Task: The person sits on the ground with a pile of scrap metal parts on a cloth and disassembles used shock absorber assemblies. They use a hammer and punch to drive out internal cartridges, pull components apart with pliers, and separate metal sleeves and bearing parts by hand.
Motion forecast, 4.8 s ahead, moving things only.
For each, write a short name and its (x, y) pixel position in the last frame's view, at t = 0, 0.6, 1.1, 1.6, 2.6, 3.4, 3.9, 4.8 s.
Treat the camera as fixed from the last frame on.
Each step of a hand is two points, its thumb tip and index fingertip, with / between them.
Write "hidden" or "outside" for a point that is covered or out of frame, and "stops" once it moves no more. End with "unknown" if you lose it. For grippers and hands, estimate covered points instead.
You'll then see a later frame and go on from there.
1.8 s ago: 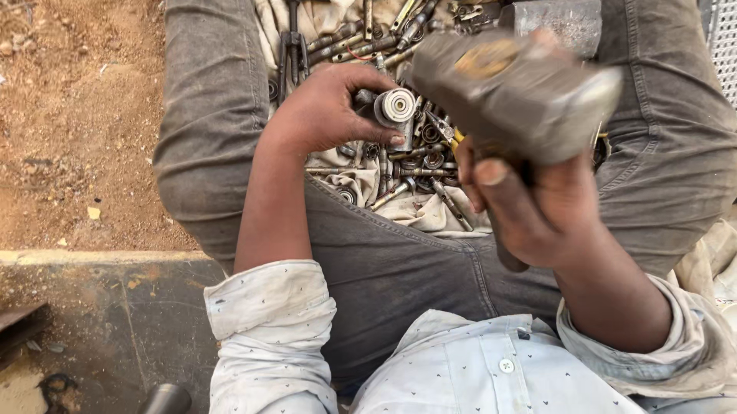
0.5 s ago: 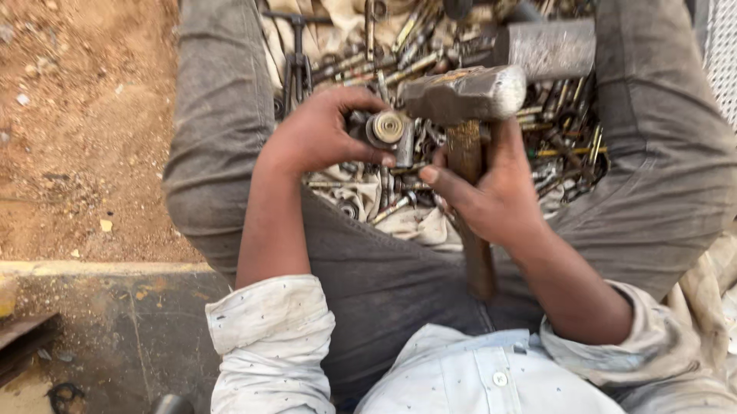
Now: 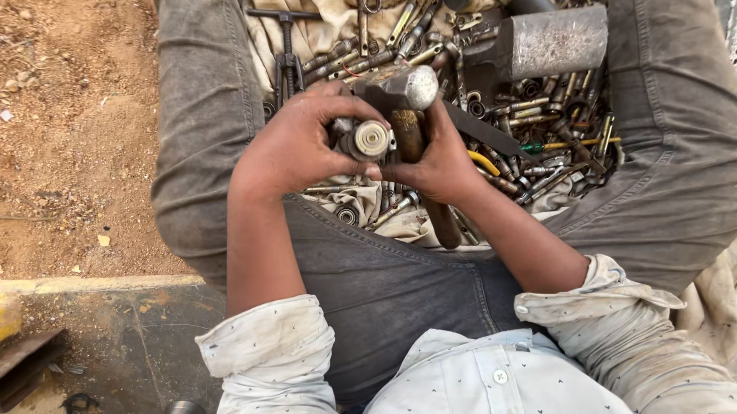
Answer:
wooden-handled hammer: (412, 144) (408, 152) (418, 138) (455, 128) (501, 209) (525, 223) (532, 195) (538, 234)
dark metal shaft with bearing end: (363, 140) (374, 167) hidden hidden hidden hidden hidden hidden
steel punch: hidden (351, 99) (366, 128) (392, 146) hidden hidden hidden (386, 124)
left hand: (374, 182)/(384, 121) (407, 111)/(411, 101) (441, 139)/(416, 126) (451, 127)/(425, 146) (432, 114)/(434, 106) (432, 110)/(419, 116) (434, 112)/(433, 112) (432, 105)/(431, 110)
right hand: (376, 174)/(408, 84) (372, 168)/(406, 91) (375, 156)/(414, 83) (419, 127)/(452, 63) (478, 221)/(461, 160) (489, 232)/(470, 143) (514, 210)/(493, 156) (493, 214)/(460, 138)

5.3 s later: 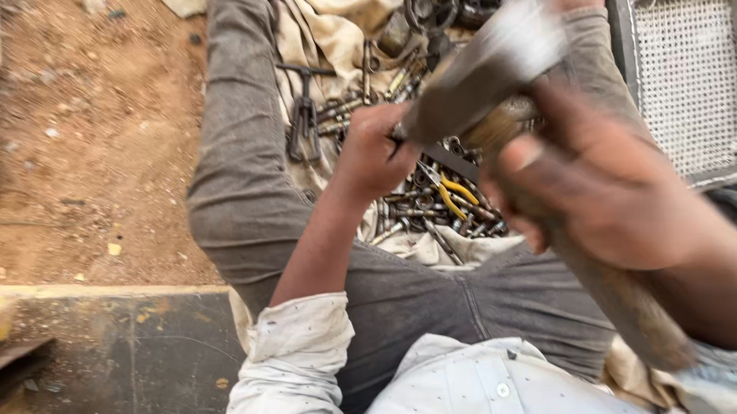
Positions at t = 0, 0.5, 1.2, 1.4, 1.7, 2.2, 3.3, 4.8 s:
wooden-handled hammer: (536, 184) (598, 133) (529, 167) (576, 147) (493, 176) (516, 187) (625, 131) (480, 233)
steel punch: (398, 132) (395, 131) (402, 134) (400, 135) hidden hidden (399, 138) (308, 102)
left hand: (427, 125)/(421, 125) (422, 117)/(416, 122) (430, 127)/(430, 125) (428, 125)/(423, 127) (424, 126)/(429, 127) (436, 130)/(425, 137) (426, 129)/(416, 133) (334, 97)/(360, 108)
right hand: (532, 165)/(498, 144) (584, 123)/(496, 143) (492, 158)/(467, 145) (604, 158)/(547, 137) (483, 172)/(472, 152) (474, 153)/(453, 128) (632, 112)/(521, 92) (452, 195)/(448, 190)

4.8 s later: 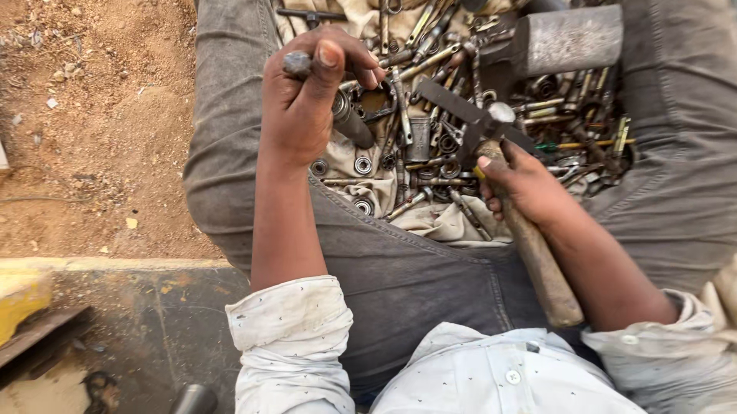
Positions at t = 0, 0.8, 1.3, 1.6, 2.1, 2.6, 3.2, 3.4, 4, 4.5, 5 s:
wooden-handled hammer: (512, 207) (534, 173) (539, 182) outside outside outside outside (603, 212) outside outside outside
steel punch: (299, 67) (403, 125) (423, 118) (434, 113) (434, 106) (441, 106) (446, 109) (451, 123) (448, 111) (433, 109) (425, 100)
left hand: (330, 61)/(367, 69) (446, 95)/(429, 114) (455, 101)/(445, 100) (463, 87)/(444, 108) (457, 93)/(444, 98) (458, 98)/(444, 107) (461, 104)/(448, 103) (470, 109)/(464, 108) (460, 108)/(447, 111) (454, 97)/(443, 99) (439, 87)/(429, 97)
right hand: (482, 164)/(478, 155) (535, 144)/(501, 126) (509, 175)/(498, 138) outside outside outside outside/(658, 114) (607, 158)/(588, 125) outside/(677, 141) outside/(670, 264) (734, 181)/(637, 160)

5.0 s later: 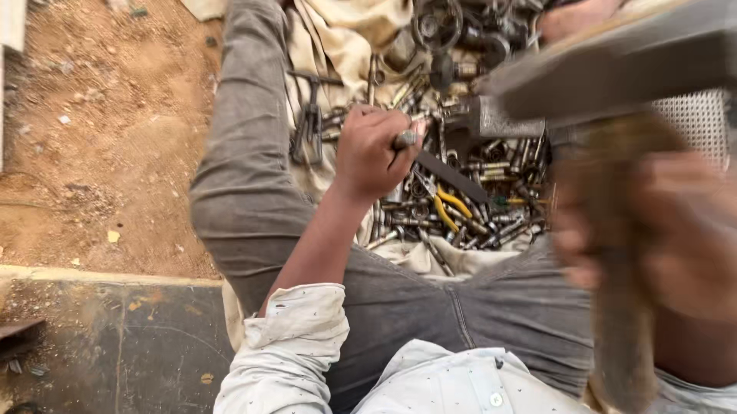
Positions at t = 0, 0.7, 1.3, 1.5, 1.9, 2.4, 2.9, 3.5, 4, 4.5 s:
wooden-handled hammer: (622, 173) (656, 165) (486, 186) (644, 164) (509, 206) (429, 209) stops
dark metal shaft with bearing end: hidden hidden hidden hidden hidden (403, 150) (397, 165) (385, 174) (387, 178) (389, 179)
steel punch: (404, 140) (414, 147) (402, 151) (402, 151) (383, 148) (348, 121) (374, 119) (320, 114) (344, 165) (344, 165)
left hand: (416, 132)/(408, 138) (424, 147)/(412, 148) (414, 135)/(403, 140) (412, 137)/(406, 138) (402, 132)/(394, 149) (338, 95)/(346, 132) (399, 131)/(385, 145) (337, 120)/(320, 121) (335, 129)/(301, 98) (334, 125)/(302, 84)
right hand: (598, 176)/(547, 170) (646, 205)/(579, 213) (483, 198)/(480, 192) (606, 174)/(561, 166) (506, 197)/(478, 191) (405, 178)/(451, 130) (393, 188)/(411, 153) (374, 202)/(386, 153) (380, 204)/(407, 151) (379, 200)/(404, 165)

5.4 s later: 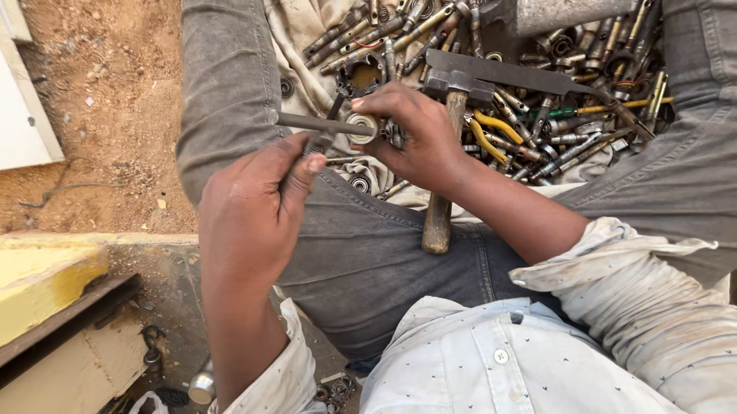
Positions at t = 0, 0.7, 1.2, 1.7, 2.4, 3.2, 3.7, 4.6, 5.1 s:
wooden-handled hammer: (449, 144) (449, 144) (449, 144) (487, 120) (475, 167) (479, 171) (498, 138) (471, 115) (461, 105)
dark metal shaft with bearing end: (360, 129) (356, 129) (346, 126) (339, 129) (339, 116) (311, 98) (273, 65) (285, 40) (327, 127)
T-handle bearing puller: (313, 144) (293, 165) (292, 174) (280, 186) (272, 171) (293, 159) (278, 174) (181, 19) (250, 46)
left hand: (322, 159)/(305, 142) (333, 160)/(310, 146) (330, 162)/(307, 149) (337, 154)/(314, 142) (345, 140)/(322, 144) (333, 134)/(317, 137) (275, 108)/(298, 121) (134, 1)/outside (236, 15)/(263, 11)
right hand: (355, 143)/(361, 108) (358, 142)/(353, 107) (364, 133)/(350, 85) (444, 101)/(459, 83) (432, 188)/(392, 38) (414, 127)/outside (447, 109)/(467, 29) (262, 2)/outside (370, 170)/(355, 133)

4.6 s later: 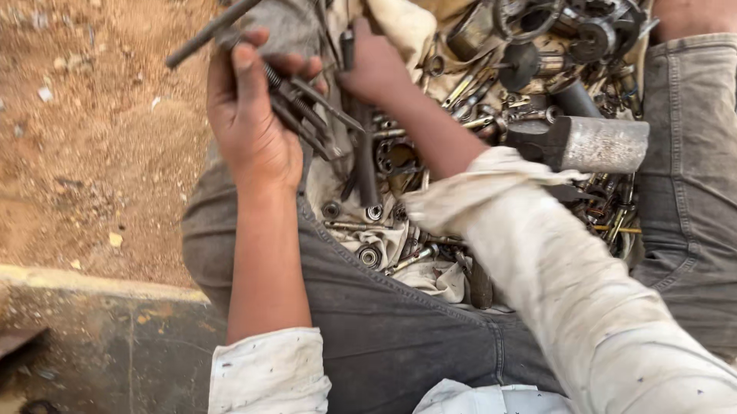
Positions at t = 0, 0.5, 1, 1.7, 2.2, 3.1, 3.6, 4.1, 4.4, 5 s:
wooden-handled hammer: (501, 222) (483, 207) (483, 207) (483, 207) (483, 207) (483, 201) outside outside outside outside
dark metal shaft with bearing end: (360, 121) (447, 248) (406, 247) (449, 227) (437, 227) hidden hidden hidden hidden hidden
T-handle bearing puller: (274, 80) (356, 135) (397, 273) (382, 298) (369, 269) (374, 257) (352, 245) (366, 248) (357, 252) (331, 242)
left hand: (241, 54)/(258, 36) (365, 110)/(375, 104) (418, 270)/(417, 221) (440, 265)/(429, 246) (439, 235)/(416, 234) (468, 220)/(436, 219) (457, 212)/(425, 206) (480, 219)/(456, 208) (470, 219)/(442, 212) (416, 197)/(380, 171)
right hand: (320, 65)/(340, 8) (423, 266)/(438, 240) (387, 243)/(394, 218) (400, 229)/(413, 183) (396, 230)/(405, 188) (469, 192)/(503, 130) outside/(663, 276) outside/(728, 261) (680, 372)/(599, 249) outside/(659, 272)

